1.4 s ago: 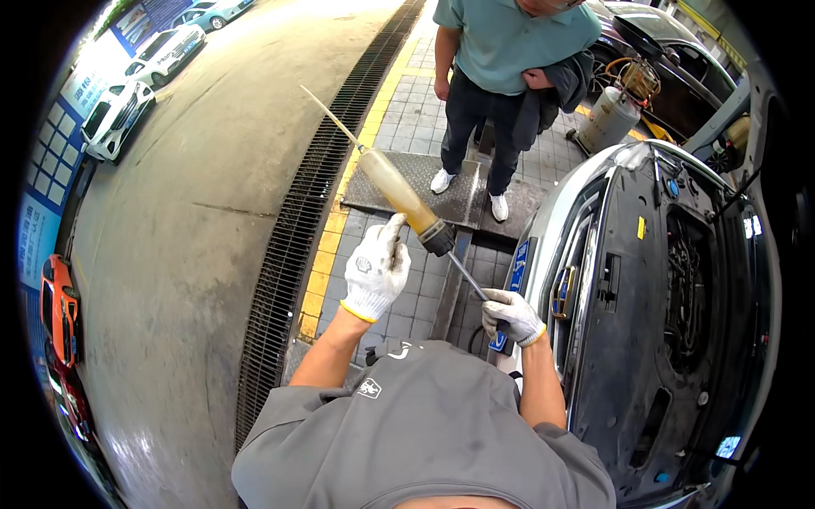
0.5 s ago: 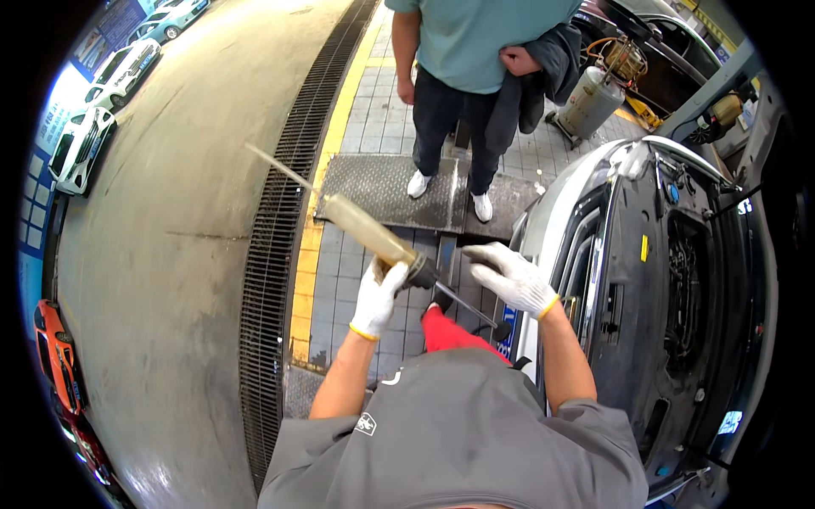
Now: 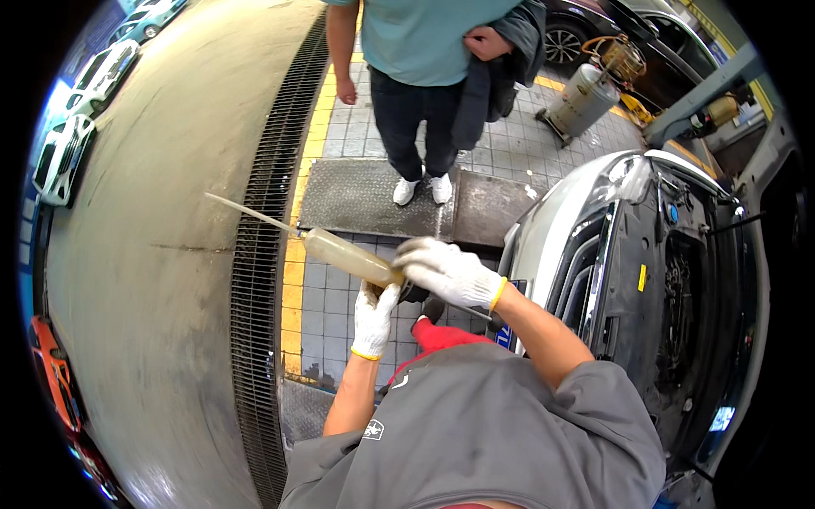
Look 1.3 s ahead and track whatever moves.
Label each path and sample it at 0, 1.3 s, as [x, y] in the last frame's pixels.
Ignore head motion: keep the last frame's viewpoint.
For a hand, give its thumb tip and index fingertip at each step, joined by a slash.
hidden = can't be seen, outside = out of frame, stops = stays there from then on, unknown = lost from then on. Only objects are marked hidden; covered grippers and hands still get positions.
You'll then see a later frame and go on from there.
large translucent fluid syringe with tube: [357, 262] [531, 151]
left hand: [392, 286]/[385, 265] [529, 186]/[534, 176]
right hand: [415, 270]/[402, 260] [557, 184]/[553, 170]

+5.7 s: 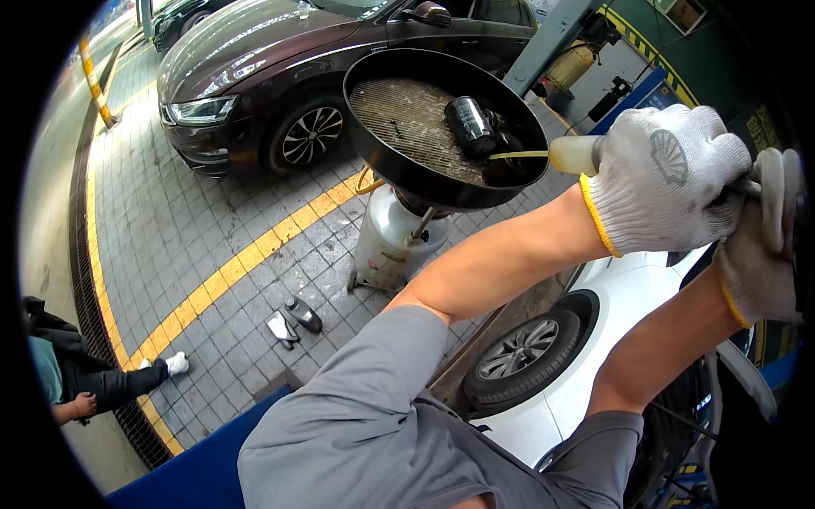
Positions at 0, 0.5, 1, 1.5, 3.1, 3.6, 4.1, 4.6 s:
large translucent fluid syringe with tube: [586, 155] [586, 150] [593, 153] [591, 149] hidden [573, 80] [573, 70] [582, 82]
left hand: [730, 202]/[724, 169] [731, 198]/[721, 162] [735, 201]/[718, 157] [720, 171]/[717, 134] [703, 125]/[668, 59] outside/[624, 20] outside/[635, 11] outside/[618, 8]

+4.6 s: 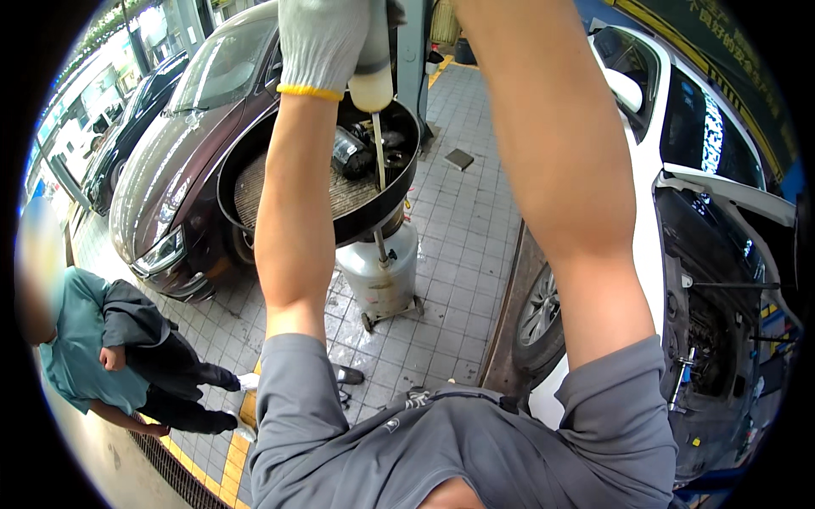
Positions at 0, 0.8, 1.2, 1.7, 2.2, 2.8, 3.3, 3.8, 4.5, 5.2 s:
large translucent fluid syringe with tube: [373, 57] [370, 65] [367, 48] [355, 37] [364, 41] [545, 78] [470, 233] [404, 254] [479, 312] [666, 484]
left hand: outside outside outside outside outside [582, 144]/[536, 55] [539, 324]/[543, 269] [457, 347]/[477, 301] [490, 395]/[522, 366] outside

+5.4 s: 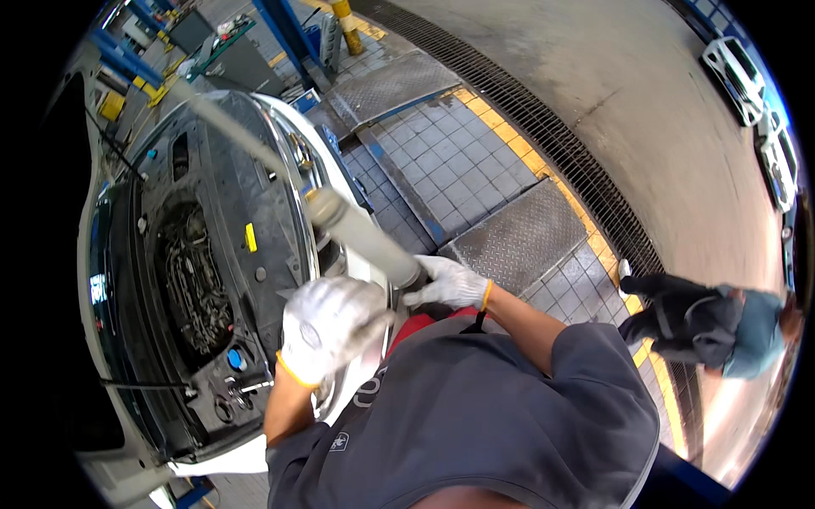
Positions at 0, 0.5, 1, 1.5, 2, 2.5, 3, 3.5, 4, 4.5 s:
large translucent fluid syringe with tube: [365, 239] [455, 158] [445, 95] [427, 55] [354, 25] [274, 47] [227, 79] [190, 135] [167, 166] [170, 160]
left hand: [385, 321]/[376, 299] [291, 203]/[284, 200] [244, 200]/[237, 215] [255, 214]/[250, 224] [275, 242]/[286, 253] [240, 177]/[245, 183] [232, 174]/[230, 184] [231, 159]/[230, 164] [175, 149]/[169, 159] [191, 147]/[193, 154]
right hand: [405, 303]/[391, 276] [442, 227]/[443, 207] [448, 147]/[450, 139] [424, 101]/[427, 97] [354, 66]/[353, 64] [293, 66]/[289, 66] [256, 71]/[252, 77] [220, 112]/[221, 115] [191, 142]/[191, 144] [189, 135]/[190, 138]

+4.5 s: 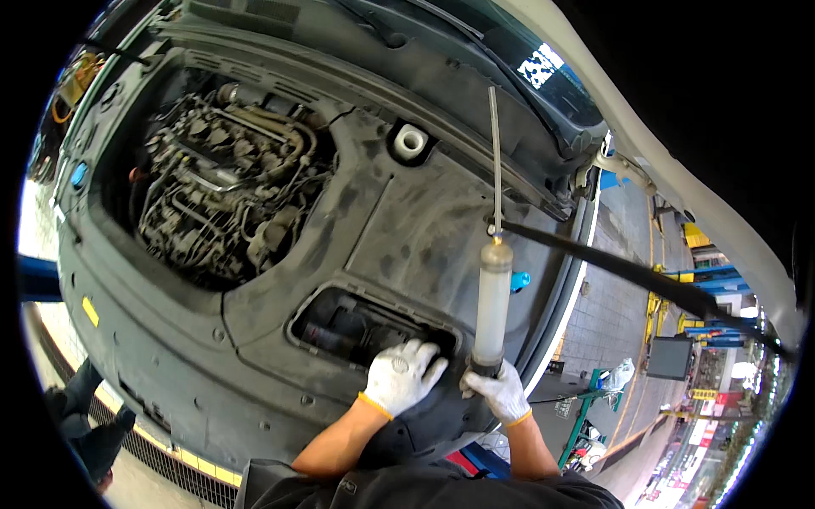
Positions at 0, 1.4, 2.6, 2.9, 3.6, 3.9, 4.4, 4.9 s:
large translucent fluid syringe with tube: [492, 309] [471, 295] [467, 173] [449, 138] [458, 133] [458, 139] [459, 146] [470, 148]
left hand: [441, 364]/[432, 353] [442, 362]/[430, 358] [476, 168]/[517, 181] [465, 111]/[512, 108] [494, 108]/[512, 109] [501, 105]/[511, 108] [498, 112]/[509, 119] [506, 110]/[531, 111]
right hand: [467, 379]/[468, 369] [466, 368]/[469, 361] [519, 200]/[521, 164] [496, 130]/[496, 104] [514, 159]/[520, 143] [513, 164]/[514, 147] [526, 189]/[520, 174] [541, 183]/[541, 162]

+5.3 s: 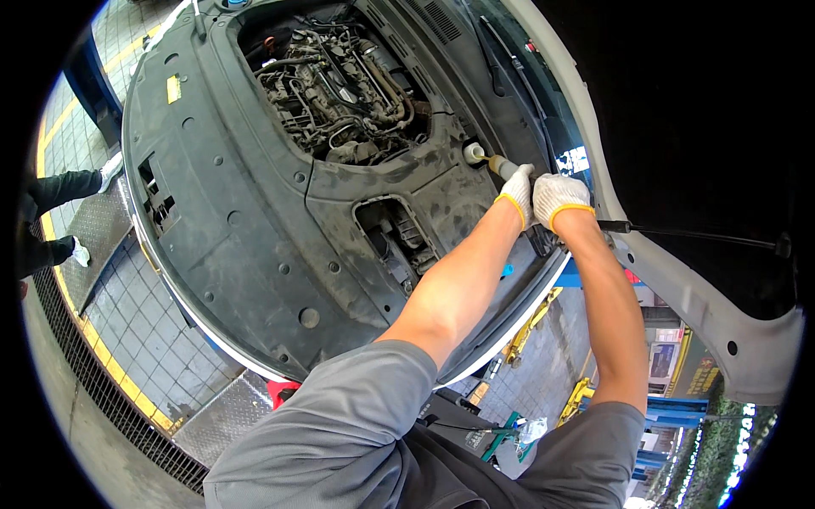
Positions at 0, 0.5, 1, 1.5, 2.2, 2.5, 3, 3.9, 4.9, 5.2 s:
large translucent fluid syringe with tube: [509, 171] [502, 159] [496, 158] [498, 158] [495, 158] [497, 158] [505, 181] [482, 201] [422, 208] [417, 206]
left hand: [532, 156]/[551, 167] [523, 151]/[528, 162] [519, 151]/[526, 159] [518, 153]/[523, 161] [516, 150]/[522, 159] [515, 151]/[520, 160] [520, 175]/[523, 189] [470, 198]/[459, 211] [416, 240]/[388, 216] [414, 238]/[384, 213]
right hand: [541, 188]/[543, 185] [541, 184]/[545, 186] [544, 186]/[549, 187] [548, 197]/[564, 196] [565, 208]/[575, 210] [562, 208]/[573, 208] [553, 255]/[548, 267] [471, 302]/[454, 272] [363, 316]/[358, 314] [355, 312]/[349, 308]

